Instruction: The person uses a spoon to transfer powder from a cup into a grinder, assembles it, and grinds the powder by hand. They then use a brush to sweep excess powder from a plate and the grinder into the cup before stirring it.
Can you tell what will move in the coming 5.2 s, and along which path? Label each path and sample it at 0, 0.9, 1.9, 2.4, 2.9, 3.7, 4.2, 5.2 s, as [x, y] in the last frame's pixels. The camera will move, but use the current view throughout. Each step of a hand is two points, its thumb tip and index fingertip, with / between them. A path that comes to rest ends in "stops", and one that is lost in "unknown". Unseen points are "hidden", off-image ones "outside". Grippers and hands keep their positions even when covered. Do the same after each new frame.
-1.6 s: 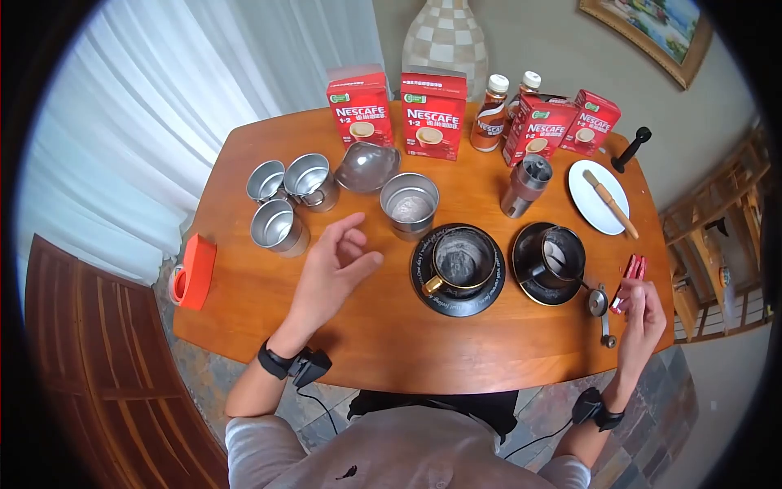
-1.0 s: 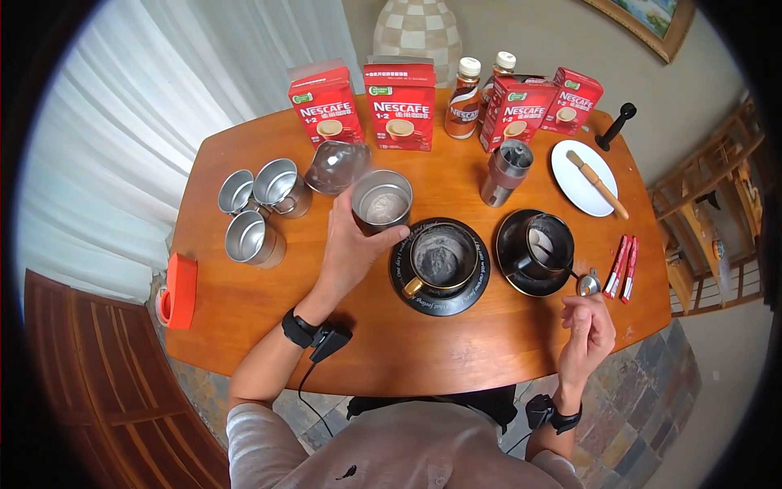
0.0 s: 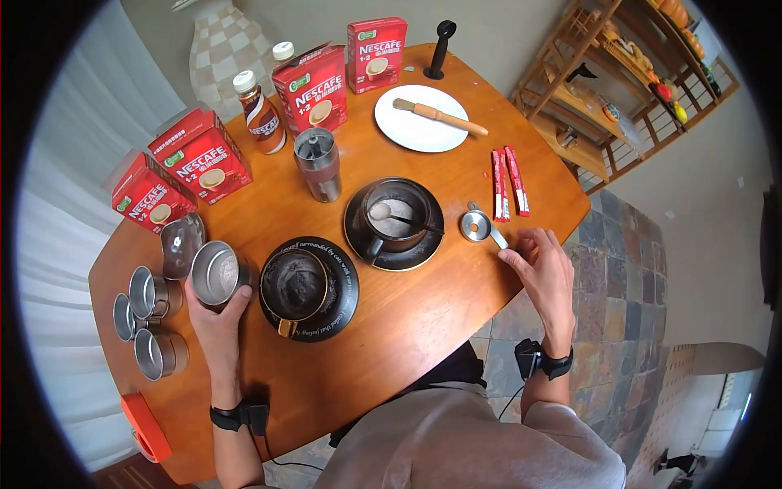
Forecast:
stainless steel cup: [220, 274] [215, 277] [241, 289] [246, 280] [243, 282] [248, 285] [257, 286] [267, 281]
small black-handled spoon: [400, 219] [398, 206] [310, 289] [273, 276] [249, 289] [276, 277] [308, 279] [324, 284]
left hand: [244, 285]/[209, 260] [247, 288]/[207, 260] [263, 300]/[212, 246] [271, 301]/[220, 242] [276, 305]/[219, 239] [262, 291]/[222, 243] [241, 306]/[254, 250] [265, 290]/[290, 254]
right hand: [504, 253]/[525, 239] [400, 206]/[400, 195] [365, 326]/[351, 300] [322, 318]/[297, 295] [287, 311]/[268, 299] [314, 298]/[302, 282] [339, 301]/[330, 285] [354, 299]/[346, 286]

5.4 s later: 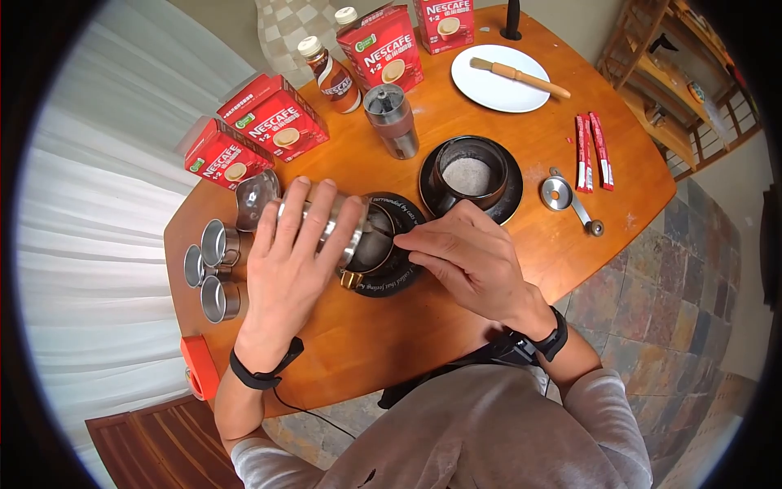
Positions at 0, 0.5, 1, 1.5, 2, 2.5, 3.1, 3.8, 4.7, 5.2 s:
stainless steel cup: [328, 229] [319, 226] [320, 223] [307, 232] [302, 230] [305, 231] [325, 237] [342, 227] [340, 235] [332, 237]
small black-handled spoon: [386, 235] [364, 224] [323, 226] [312, 216] [287, 226] [289, 231] [379, 245] [408, 251] [382, 244] [373, 259]
left hand: [322, 238]/[352, 198] [314, 251]/[310, 186] [317, 257]/[307, 182] [318, 269]/[295, 185] [324, 270]/[288, 182] [332, 268]/[292, 182] [328, 250]/[350, 217] [346, 250]/[376, 228] [337, 248]/[366, 213] [331, 250]/[360, 216]
right hand: [415, 256]/[406, 239] [398, 255]/[374, 236] [368, 269]/[334, 246] [352, 253]/[319, 239] [316, 247]/[295, 229] [318, 242]/[300, 227] [409, 271]/[397, 253] [432, 267]/[424, 253] [396, 268]/[387, 250] [401, 277]/[387, 258]

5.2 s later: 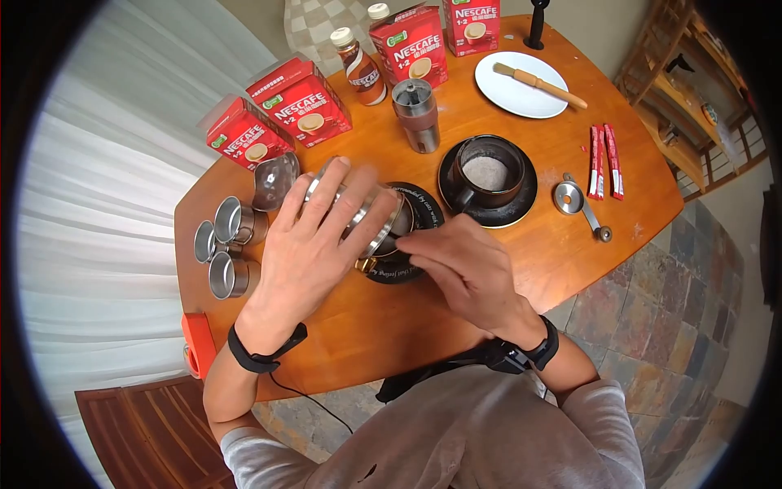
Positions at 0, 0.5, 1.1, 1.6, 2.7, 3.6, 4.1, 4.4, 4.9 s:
stainless steel cup: [354, 216] [350, 208] [295, 218] [279, 244] [280, 241] [281, 242] [254, 326] [211, 318] [224, 284]
small black-handled spoon: [393, 240] [420, 244] [432, 224] [430, 224] [422, 233] [427, 234] [422, 237] stops
left hand: [351, 230]/[384, 197] [353, 227]/[386, 203] [321, 243]/[266, 187] [314, 256]/[246, 222] [297, 293]/[257, 267] [288, 278]/[275, 267] [261, 350]/[253, 350] [215, 333]/[213, 334] [226, 304]/[224, 304]
right hand: [418, 260]/[408, 238] [446, 263]/[439, 247] [465, 246]/[460, 230] [469, 243]/[465, 229] [465, 254]/[457, 238] [466, 254]/[460, 238] [464, 258]/[456, 242] stops

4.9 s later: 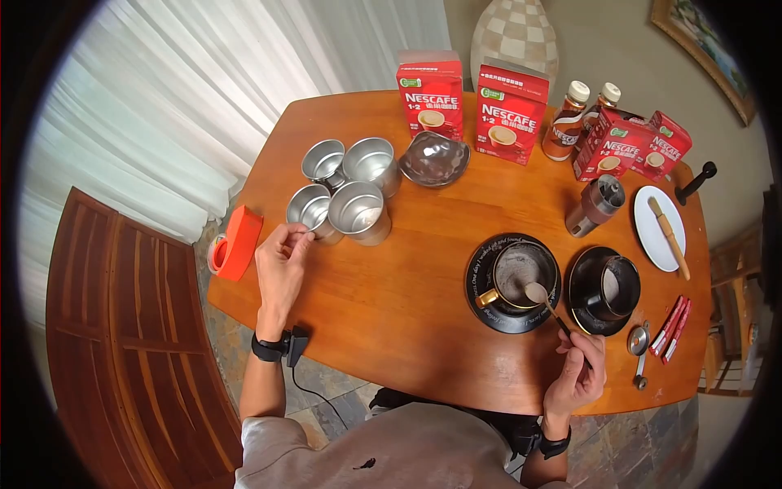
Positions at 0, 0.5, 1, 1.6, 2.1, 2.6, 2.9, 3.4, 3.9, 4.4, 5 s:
stainless steel cup: [359, 211] [369, 213] [405, 236] [438, 237] [484, 237] [515, 255] [519, 250] [536, 254] stops
small black-handled spoon: [552, 312] [552, 312] [553, 309] [554, 305] [555, 309] [534, 248] [530, 254] [557, 245] [559, 246] [552, 253] [539, 258]
left hand: [308, 235]/[305, 233] [359, 243]/[349, 225] [400, 271]/[368, 218] [443, 273]/[429, 206] [477, 263]/[478, 190] [499, 271]/[514, 202] [504, 273]/[515, 197] [521, 280]/[541, 199] stops
right hand: [572, 348]/[573, 332] [566, 343]/[570, 332] [559, 340]/[571, 332] [558, 338]/[570, 325] [562, 356]/[574, 340] [526, 299]/[543, 268] [521, 300]/[535, 275] [547, 284]/[560, 264] [551, 285]/[561, 272] [553, 289]/[561, 274] [547, 295]/[554, 279]

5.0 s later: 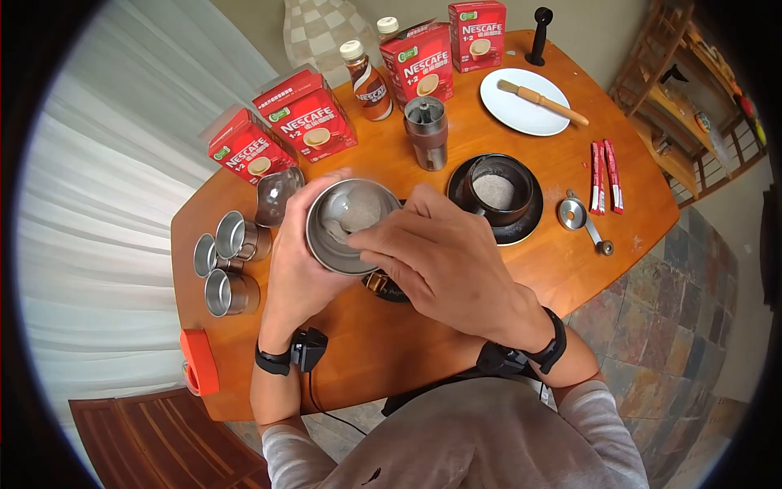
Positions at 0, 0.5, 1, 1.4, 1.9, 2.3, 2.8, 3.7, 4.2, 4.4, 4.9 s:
small black-handled spoon: [342, 235] [345, 222] [358, 214] [367, 211] [359, 216] [362, 216] [365, 217] [368, 235] [359, 241] [351, 243] [380, 225]
right hand: [380, 257]/[368, 242] [383, 256]/[367, 236] [396, 252]/[371, 231] [404, 258]/[375, 231] [403, 262]/[368, 235] [395, 273]/[366, 237] [391, 275]/[376, 239] [404, 273]/[379, 244] [396, 275]/[369, 253] [388, 277]/[363, 260] [421, 262]/[395, 238]

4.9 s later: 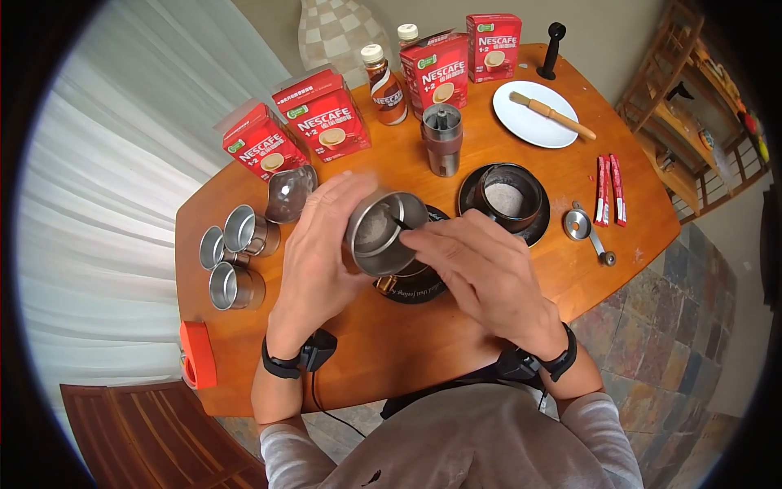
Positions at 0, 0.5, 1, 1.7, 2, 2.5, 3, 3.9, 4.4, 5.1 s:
small black-handled spoon: [400, 224] [433, 249] [440, 260] [437, 235] [411, 214] [386, 242] [379, 229] [383, 237] [398, 218] [388, 226]
left hand: [375, 258]/[373, 184] [370, 243]/[405, 208] [393, 246]/[429, 220] [364, 247]/[385, 183] [370, 252]/[369, 177] [379, 260]/[370, 181] [391, 267]/[373, 183] [390, 267]/[372, 181] [389, 265]/[389, 191] [391, 264]/[392, 194]
right hand: [437, 262]/[414, 236] [458, 278]/[450, 256] [462, 280]/[453, 258] [464, 268]/[457, 251] [444, 250]/[430, 232] [415, 276]/[393, 254] [406, 257]/[392, 241] [418, 256]/[404, 242] [437, 263]/[408, 241] [421, 258]/[404, 241]

